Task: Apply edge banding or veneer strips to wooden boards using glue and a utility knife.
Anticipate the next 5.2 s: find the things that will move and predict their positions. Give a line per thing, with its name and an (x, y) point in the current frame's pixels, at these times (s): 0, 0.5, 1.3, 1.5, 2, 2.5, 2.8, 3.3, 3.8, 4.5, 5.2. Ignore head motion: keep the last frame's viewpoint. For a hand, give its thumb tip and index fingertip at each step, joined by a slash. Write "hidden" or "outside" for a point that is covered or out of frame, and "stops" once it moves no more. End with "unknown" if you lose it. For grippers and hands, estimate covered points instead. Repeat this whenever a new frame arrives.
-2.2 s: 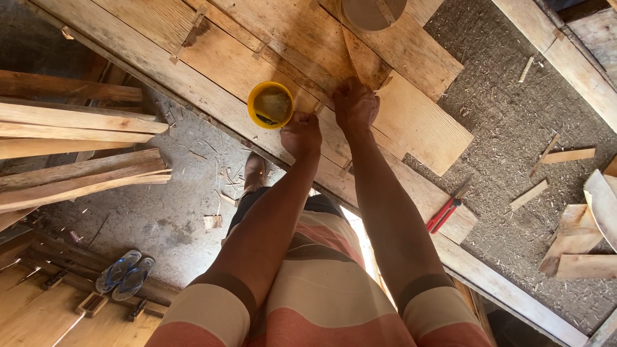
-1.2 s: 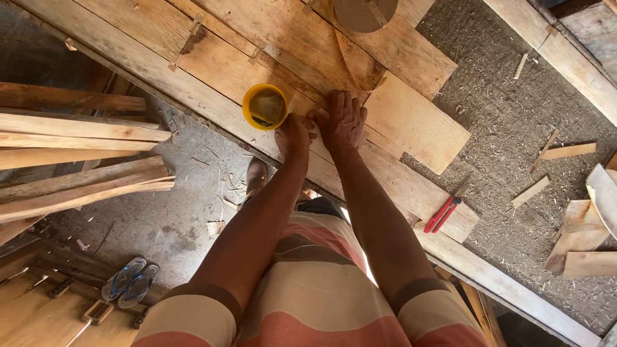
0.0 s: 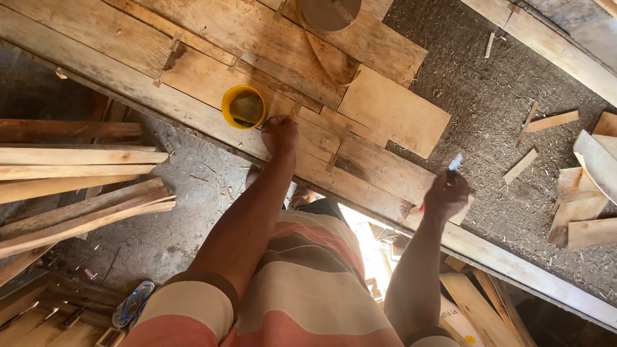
red utility knife: (450, 177) (313, 122) (302, 118) (304, 121) (337, 122) (434, 186) (419, 211) (416, 202) stops
short brown tape strip: (295, 113) (294, 114) hidden hidden hidden hidden hidden (289, 164) (294, 155) (309, 117) (308, 116)
left hand: (291, 120)/(290, 120) (293, 123)/(289, 121) (291, 124)/(289, 121) (286, 123)/(289, 121) (289, 129)/(291, 126) (278, 175)/(278, 170) (282, 178)/(270, 152) (289, 167)/(278, 141) (295, 158)/(281, 135) (295, 153)/(301, 133) (300, 146)/(300, 128)
right hand: (447, 175)/(450, 173) (312, 127)/(314, 118) (308, 124)/(308, 117) (311, 125)/(308, 118) (339, 126)/(338, 123) (432, 184)/(447, 183) (409, 175)/(417, 175) (297, 161)/(298, 163) (301, 149)/(302, 152) (315, 112)/(313, 112) (312, 114)/(311, 114)

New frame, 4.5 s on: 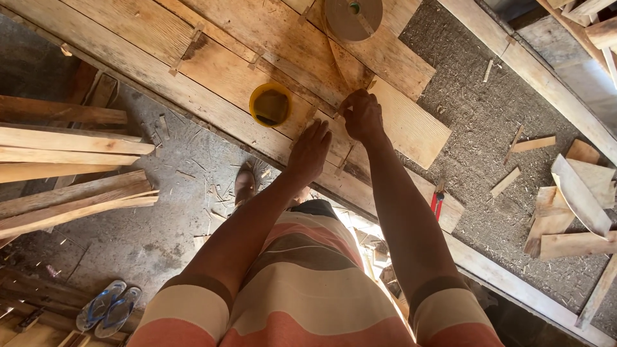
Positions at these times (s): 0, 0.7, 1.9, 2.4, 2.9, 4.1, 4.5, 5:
left hand: (320, 151)/(327, 132) (324, 144)/(325, 127) (324, 151)/(329, 125) (324, 153)/(330, 129) (322, 152)/(326, 129) (300, 165)/(295, 137) stops
right hand: (344, 112)/(342, 112) (338, 114)/(337, 114) (344, 108)/(342, 104) (332, 112)/(343, 107) (334, 115)/(342, 103) (311, 104)/(333, 108) (306, 111)/(332, 104) (315, 93)/(332, 104)

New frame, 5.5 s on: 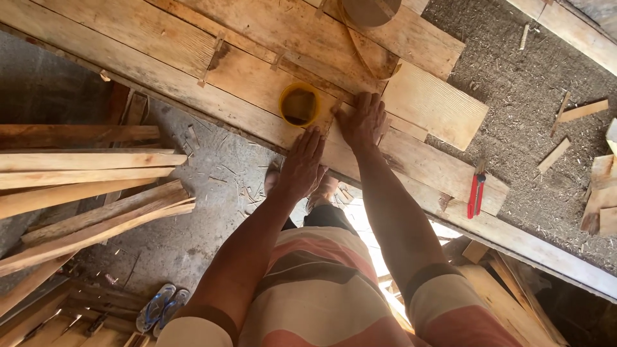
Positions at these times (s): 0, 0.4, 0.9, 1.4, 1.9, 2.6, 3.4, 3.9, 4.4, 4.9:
red utility knife: (476, 192) (476, 192) (476, 192) (480, 197) (478, 193) (481, 203) (484, 142) (425, 94) (402, 89) (482, 126)
brown paper tape strip: hidden hidden hidden hidden hidden (392, 73) (373, 79) (370, 91) (370, 94) (375, 119)
left hand: (328, 167)/(321, 134) (318, 161)/(320, 132) (310, 158)/(321, 128) (302, 161)/(305, 140) (265, 150)/(259, 140) (380, 93)/(387, 77) (376, 88)/(377, 74) (369, 93)/(370, 76) (368, 89)/(373, 73) (374, 113)/(376, 102)
right hand: (331, 112)/(357, 102) (337, 124)/(352, 123) (325, 150)/(344, 138) (446, 189)/(473, 186) (468, 193)/(482, 193) (470, 207)/(484, 210) (461, 161)/(464, 151) (432, 97)/(415, 89) (409, 93)/(395, 84) (475, 138)/(464, 128)

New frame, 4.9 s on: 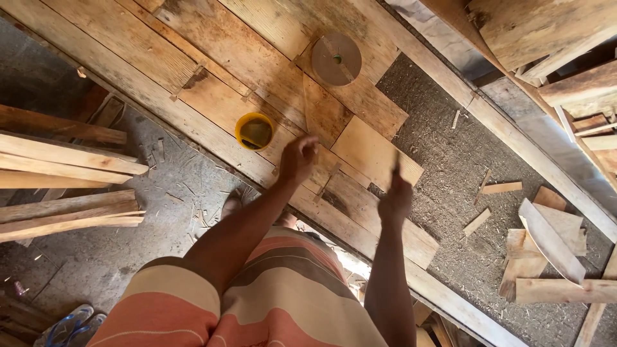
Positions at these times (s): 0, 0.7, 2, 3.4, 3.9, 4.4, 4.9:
red utility knife: (396, 173) (416, 210) (421, 225) stops
brown paper tape strip: (313, 154) (277, 188) (244, 165) (236, 119) (255, 121) (257, 135) (243, 127)
left hand: (312, 148)/(316, 140) (276, 179)/(274, 176) (234, 154)/(237, 152) (221, 115)/(209, 96) (251, 124)/(226, 124) (249, 123)/(221, 122) (220, 111)/(202, 106)
right hand: (396, 183)/(389, 173) (406, 205)/(412, 197) (250, 172)/(249, 172) (248, 127)/(254, 121) (254, 134)/(264, 119) (259, 141)/(267, 129) (252, 130)/(262, 121)

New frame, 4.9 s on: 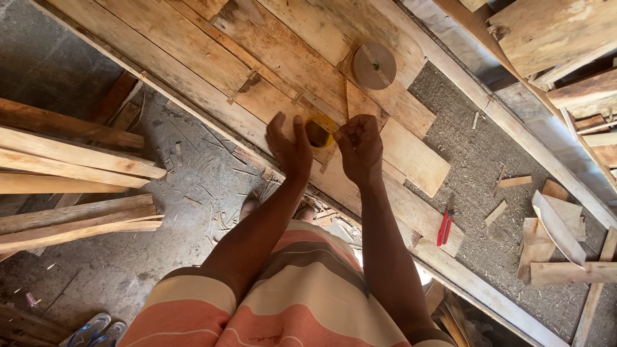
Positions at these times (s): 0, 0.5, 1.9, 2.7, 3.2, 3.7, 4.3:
brown paper tape strip: (332, 131) (316, 131) (301, 117) (359, 174) (378, 171) (388, 154) (384, 152)
left hand: (299, 117)/(280, 112) (307, 123)/(302, 109) (291, 112)/(288, 108) (350, 171)/(346, 166) (374, 171)/(367, 171) (389, 154)/(383, 162) (382, 156)/(375, 160)
right hand: (338, 134)/(350, 126) (328, 135)/(338, 127) (321, 153)/(333, 136) (379, 176)/(371, 174) (388, 168)/(387, 171) (394, 148)/(395, 148) (391, 146)/(393, 147)

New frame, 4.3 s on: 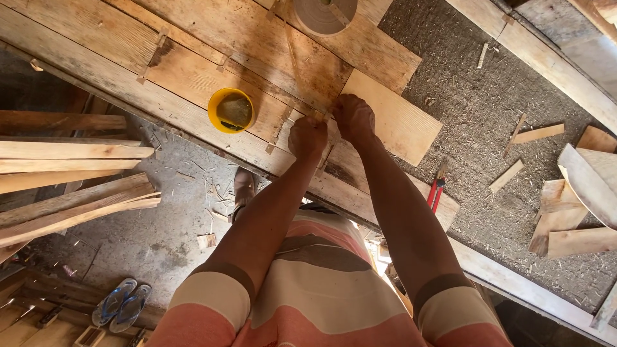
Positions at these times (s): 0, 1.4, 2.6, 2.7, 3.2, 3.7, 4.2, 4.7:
red utility knife: (437, 192) (437, 192) (437, 192) (437, 192) (436, 191) (436, 191) (448, 183) (358, 136)
right hand: (332, 109)/(336, 109) (330, 107)/(345, 106) (327, 113)/(343, 103) (328, 113)/(344, 102) (428, 159)/(439, 156) (429, 194)/(441, 195) (446, 194)/(454, 193) (359, 143)/(366, 131)

